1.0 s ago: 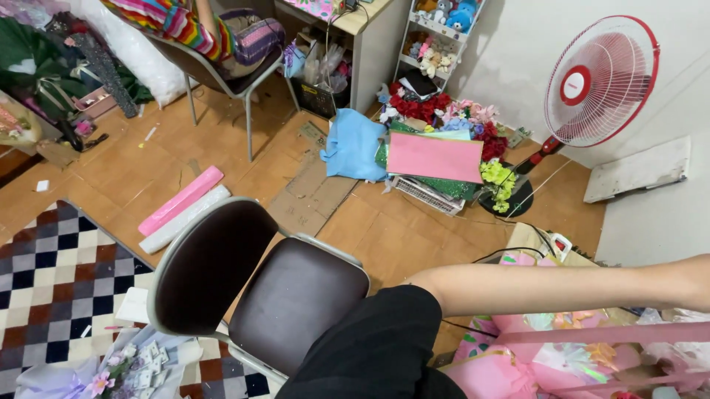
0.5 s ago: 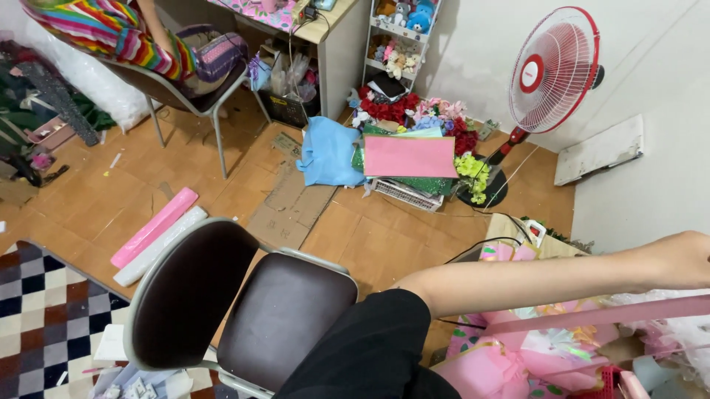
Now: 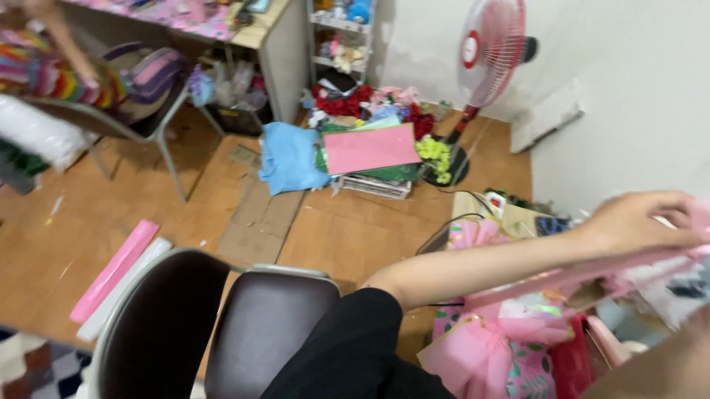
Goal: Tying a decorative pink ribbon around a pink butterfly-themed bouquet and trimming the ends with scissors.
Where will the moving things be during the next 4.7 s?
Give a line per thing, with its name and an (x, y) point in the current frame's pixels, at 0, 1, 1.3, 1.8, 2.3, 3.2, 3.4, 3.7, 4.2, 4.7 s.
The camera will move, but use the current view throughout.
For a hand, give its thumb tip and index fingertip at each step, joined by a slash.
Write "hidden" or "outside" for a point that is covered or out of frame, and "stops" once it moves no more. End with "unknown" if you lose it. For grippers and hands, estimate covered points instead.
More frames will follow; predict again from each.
pink satin ribbon: (577, 275) (658, 286) (669, 277) (677, 276) (683, 275) (692, 270) (690, 268) (671, 272) (701, 290) (606, 303)
left hand: (701, 240)/(700, 232) outside outside outside outside outside outside outside outside/(697, 239) (506, 206)/(500, 205)

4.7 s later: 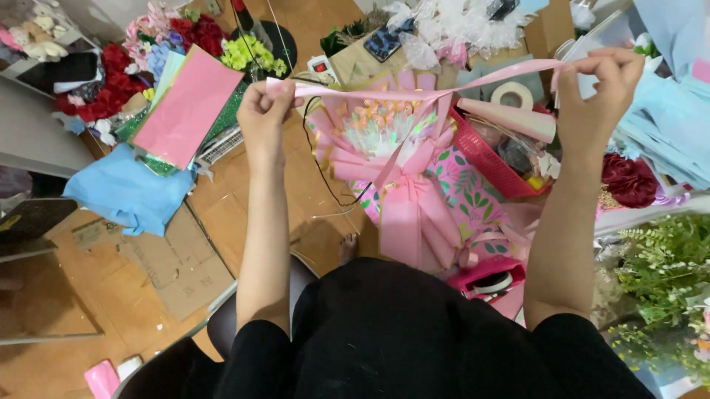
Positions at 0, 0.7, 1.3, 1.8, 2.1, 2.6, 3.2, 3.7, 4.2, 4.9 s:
pink satin ribbon: (437, 96) (405, 174) (409, 181) (410, 179) (407, 180) (407, 179) (407, 178) (410, 176) (408, 183) (414, 186)
left hand: (292, 86)/(287, 89) (216, 198)/(217, 200) (374, 195)/(359, 183) (386, 186)/(383, 188) (397, 183)/(394, 183) (366, 183)/(369, 186) (385, 190)/(378, 191) (390, 174)/(392, 175) (363, 191)/(368, 196) (399, 153)/(393, 151)
right hand: (572, 68)/(573, 79) (649, 119)/(643, 128) (429, 180)/(432, 173) (428, 179)/(425, 176) (417, 182)/(416, 179) (419, 177)/(421, 172) (422, 178)/(425, 175) (418, 179)/(421, 176) (423, 178)/(427, 176) (419, 185)/(422, 183)

